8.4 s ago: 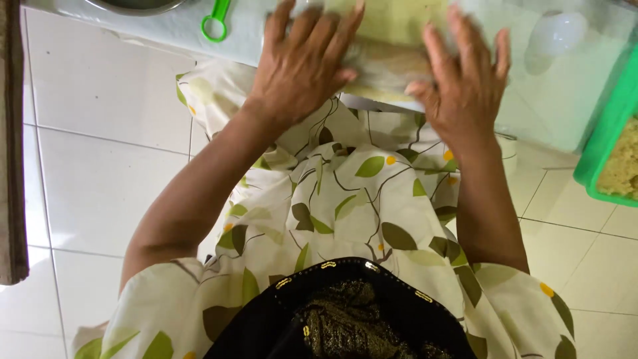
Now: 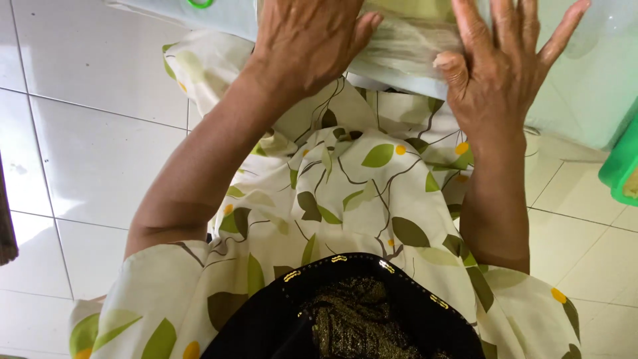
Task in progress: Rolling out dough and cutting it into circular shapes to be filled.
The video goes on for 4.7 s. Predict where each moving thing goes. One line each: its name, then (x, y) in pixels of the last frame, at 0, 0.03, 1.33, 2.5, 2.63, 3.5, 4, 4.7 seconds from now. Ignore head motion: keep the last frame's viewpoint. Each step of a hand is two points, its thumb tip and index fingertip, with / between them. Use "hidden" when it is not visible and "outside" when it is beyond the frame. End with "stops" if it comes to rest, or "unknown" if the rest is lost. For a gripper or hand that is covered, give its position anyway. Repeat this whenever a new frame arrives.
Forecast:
plastic-wrapped wooden rolling pin: (409, 46) (408, 48) hidden (457, 17) (455, 14) outside (468, 47) (628, 51)

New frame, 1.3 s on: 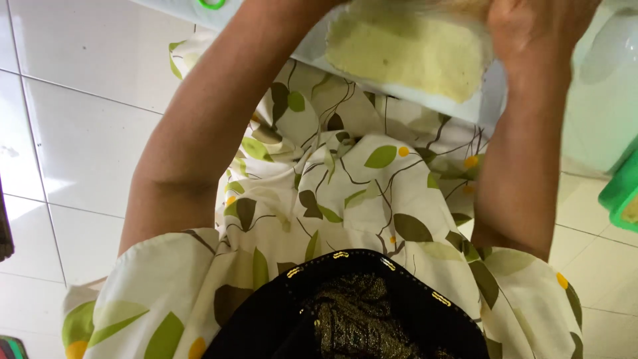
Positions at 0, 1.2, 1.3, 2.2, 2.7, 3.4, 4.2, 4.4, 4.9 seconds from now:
plastic-wrapped wooden rolling pin: hidden (478, 26) (476, 23) (463, 8) (482, 56) (634, 67) outside outside outside
small translucent white plastic cup: (616, 45) (616, 45) (616, 45) (616, 45) (616, 45) (616, 45) (616, 45) (628, 63) (512, 22)

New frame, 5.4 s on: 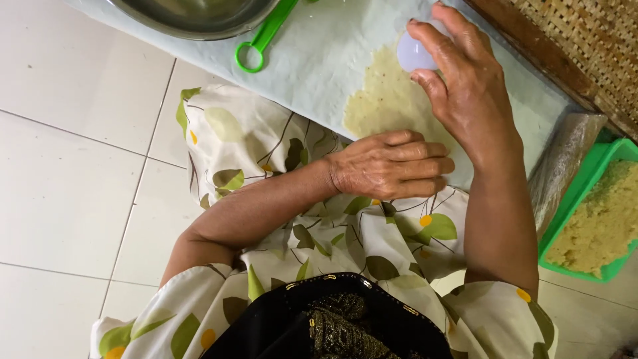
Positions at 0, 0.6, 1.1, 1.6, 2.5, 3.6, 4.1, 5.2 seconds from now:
small translucent white plastic cup: (419, 52) (418, 43) (421, 45) (425, 47) (454, 54) (426, 48) (481, 67) (463, 60)
left hand: (426, 189)/(425, 182) (341, 51)/(354, 7) (337, 57)/(359, 7) (338, 56)/(363, 11) (335, 55)/(363, 9) (367, 45)/(366, 21) (322, 50)/(348, 11) (325, 47)/outside
right hand: (413, 77)/(416, 40) (417, 64)/(421, 19) (418, 65)/(420, 14) (419, 65)/(421, 14) (450, 76)/(460, 32) (425, 63)/(426, 19) (470, 83)/(488, 40) (453, 77)/(463, 39)

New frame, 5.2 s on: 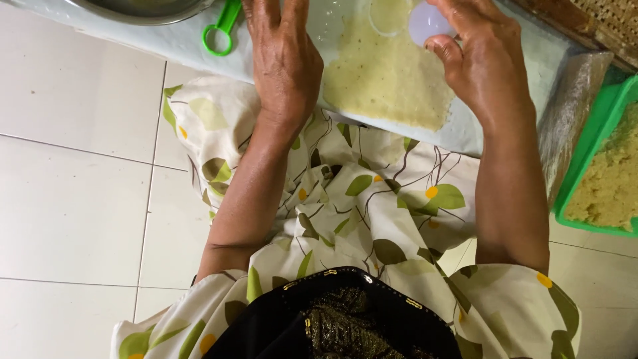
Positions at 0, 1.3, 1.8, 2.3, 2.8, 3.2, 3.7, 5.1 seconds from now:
small translucent white plastic cup: (431, 24) (419, 25) (355, 43) (359, 40) (355, 42) (432, 30) (395, 49) (466, 43)
right hand: (425, 44)/(428, 2) (421, 41)/outside (358, 61)/(349, 14) (361, 65)/(349, 20) (360, 64)/(347, 17) (433, 43)/outside (393, 66)/(395, 19) (466, 55)/(477, 30)

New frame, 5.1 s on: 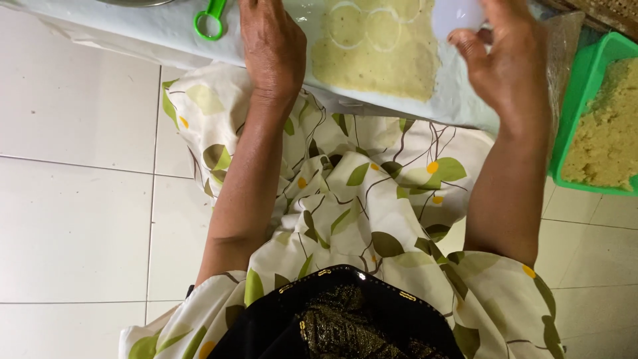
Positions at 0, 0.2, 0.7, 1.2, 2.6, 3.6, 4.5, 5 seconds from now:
small translucent white plastic cup: (458, 17) (436, 26) (389, 29) (385, 29) (424, 37) (422, 38) (333, 59) (332, 60)
left hand: (275, 14)/outside (278, 12)/outside (282, 12)/outside (279, 13)/outside (276, 17)/outside (279, 19)/(280, 0) unknown
right hand: (458, 30)/(468, 3) (435, 43)/outside (393, 47)/(386, 4) (389, 45)/(380, 1) (422, 54)/(423, 7) (422, 55)/(422, 11) (339, 80)/(329, 37) (332, 75)/(318, 31)

